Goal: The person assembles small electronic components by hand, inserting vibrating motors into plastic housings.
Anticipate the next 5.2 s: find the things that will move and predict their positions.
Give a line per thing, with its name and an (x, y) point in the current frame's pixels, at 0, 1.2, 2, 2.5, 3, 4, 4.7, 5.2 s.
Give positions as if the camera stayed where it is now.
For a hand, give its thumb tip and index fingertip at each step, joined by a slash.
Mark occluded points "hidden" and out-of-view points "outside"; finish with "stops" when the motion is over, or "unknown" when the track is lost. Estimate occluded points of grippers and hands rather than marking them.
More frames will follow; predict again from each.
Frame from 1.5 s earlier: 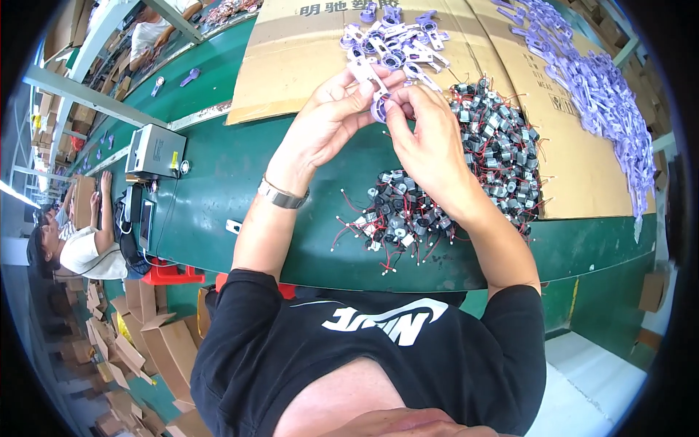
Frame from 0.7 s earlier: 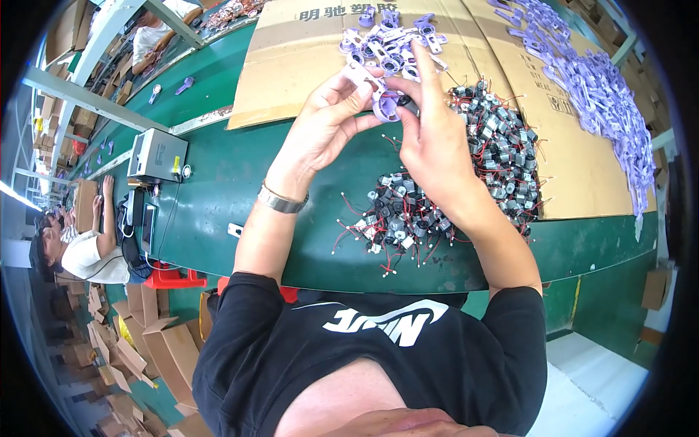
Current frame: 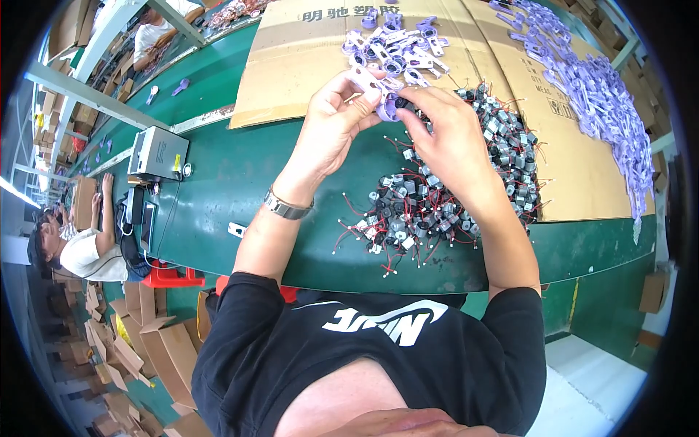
small motor with wires: (401, 103) (385, 98) (401, 113) (393, 115) (388, 107) hidden hidden hidden
purple plastic housing: hidden hidden hidden hidden hidden (300, 152) (382, 102) (374, 102)
left hand: (376, 92)/(381, 74) (361, 89)/(368, 68) (378, 116)/(385, 92) (373, 110)/(383, 87) (365, 104)/(364, 78) (298, 166)/(296, 145) (378, 114)/(382, 88) (370, 114)/(375, 89)
right hand: (404, 110)/(403, 91) (393, 106)/(387, 84) (386, 118)/(374, 101) (387, 116)/(368, 103) (388, 100)/(374, 101) (396, 108)/(394, 118) (406, 101)/(402, 88) (397, 120)/(394, 108)

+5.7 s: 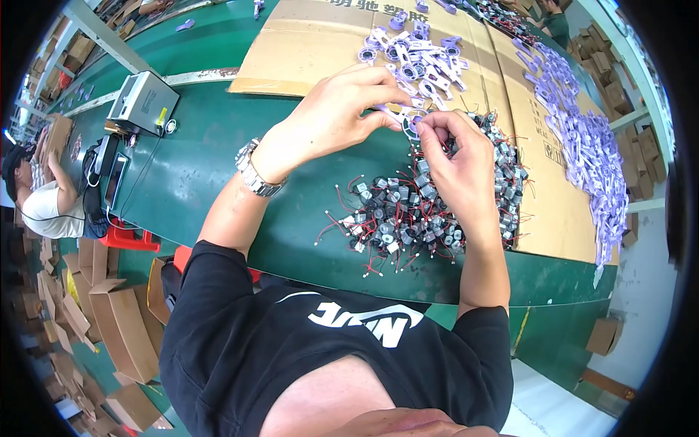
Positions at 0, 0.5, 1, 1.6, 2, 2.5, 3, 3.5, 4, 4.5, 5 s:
purple plastic housing: (403, 118) (405, 121) (403, 126) (407, 134) (408, 134) (410, 136) (406, 128) (406, 122) (411, 126) (406, 123) (406, 120)
small motor with wires: hidden hidden hidden hidden hidden hidden (436, 144) (419, 133) (422, 133) (420, 129) (420, 127)
left hand: (393, 124)/(408, 101) (395, 128)/(409, 106) (390, 128)/(406, 110) (392, 137)/(411, 120) (393, 135)/(411, 119) (394, 137)/(413, 121) (392, 136)/(405, 113) (394, 133)/(408, 108) (396, 138)/(410, 113) (397, 133)/(410, 106) (395, 128)/(409, 106)
right hand: (422, 131)/(427, 127) (422, 130)/(427, 127) (416, 136)/(421, 131) (419, 145)/(422, 139) (422, 146)/(427, 142) (421, 150)/(427, 138) (416, 152)/(428, 132) (417, 143)/(420, 126) (426, 145)/(429, 124) (427, 139)/(426, 117) (424, 140)/(429, 122)

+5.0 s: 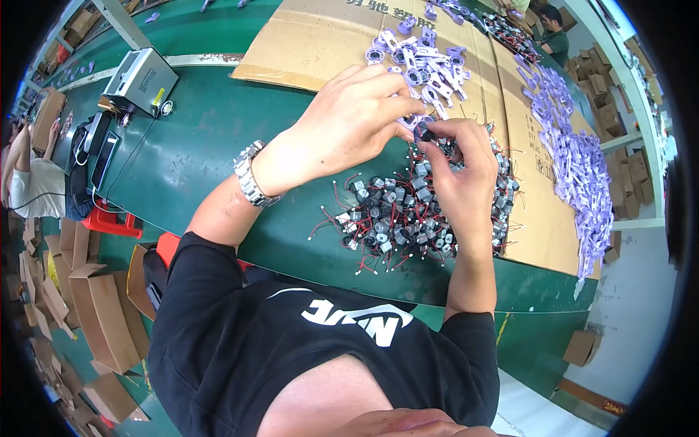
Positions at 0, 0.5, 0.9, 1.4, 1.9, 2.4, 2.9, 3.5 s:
purple plastic housing: (414, 123) (420, 110) (422, 115) (416, 130) (417, 121) (421, 119) (420, 118) (436, 77)
small motor with wires: (425, 131) (438, 129) (437, 140) (432, 151) (429, 138) (434, 135) (432, 134) (447, 85)
left hand: (402, 130)/(418, 110) (409, 108)/(412, 73) (405, 110)/(421, 112) (391, 100)/(403, 107) (410, 92)/(412, 111) (409, 94)/(413, 110) (407, 93)/(415, 105) (383, 71)/(368, 73)
right hand: (428, 144)/(435, 127) (433, 138)/(424, 111) (434, 147)/(426, 116) (427, 155)/(420, 125) (424, 139)/(418, 121) (431, 137)/(422, 118) (440, 129)/(422, 116) (444, 82)/(439, 81)

